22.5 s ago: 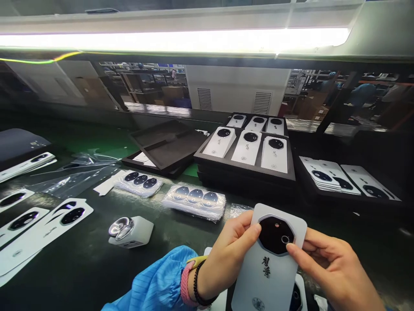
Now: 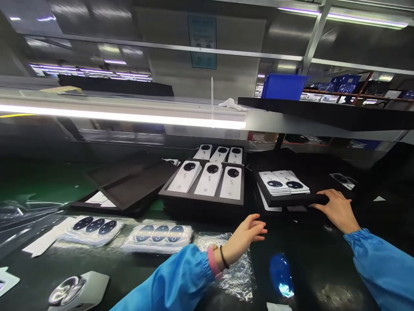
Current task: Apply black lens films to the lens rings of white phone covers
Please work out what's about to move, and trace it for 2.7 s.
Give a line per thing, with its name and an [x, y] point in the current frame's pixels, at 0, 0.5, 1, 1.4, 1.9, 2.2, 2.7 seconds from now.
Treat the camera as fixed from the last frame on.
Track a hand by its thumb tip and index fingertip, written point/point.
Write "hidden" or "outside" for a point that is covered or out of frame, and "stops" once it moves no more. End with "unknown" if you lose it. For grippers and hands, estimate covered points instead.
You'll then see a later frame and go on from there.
black foam tray with stacked covers: hidden [288, 173] [231, 163] [207, 168] [208, 169] [206, 170] [210, 160]
left hand: [268, 221]/[263, 216] [264, 171]/[265, 171] [188, 157]/[192, 158] [163, 164]/[167, 166] [164, 169]/[167, 168] [167, 165]/[171, 167] [168, 148]/[178, 156]

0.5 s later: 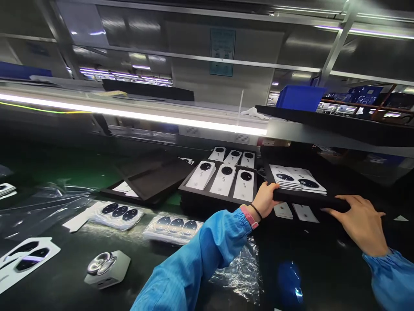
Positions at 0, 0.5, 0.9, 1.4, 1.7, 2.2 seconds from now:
black foam tray with stacked covers: [304, 180] [248, 166] [225, 168] [225, 169] [223, 170] [229, 161]
left hand: [280, 176]/[281, 176] [210, 157]/[212, 159] [185, 162]/[188, 164] [186, 166]/[188, 166] [189, 163]/[192, 165] [194, 147]/[201, 155]
right hand: [319, 198]/[329, 201] [251, 186]/[251, 180] [223, 192]/[218, 182] [226, 202]/[222, 189] [247, 189]/[253, 178] [244, 184]/[247, 174]

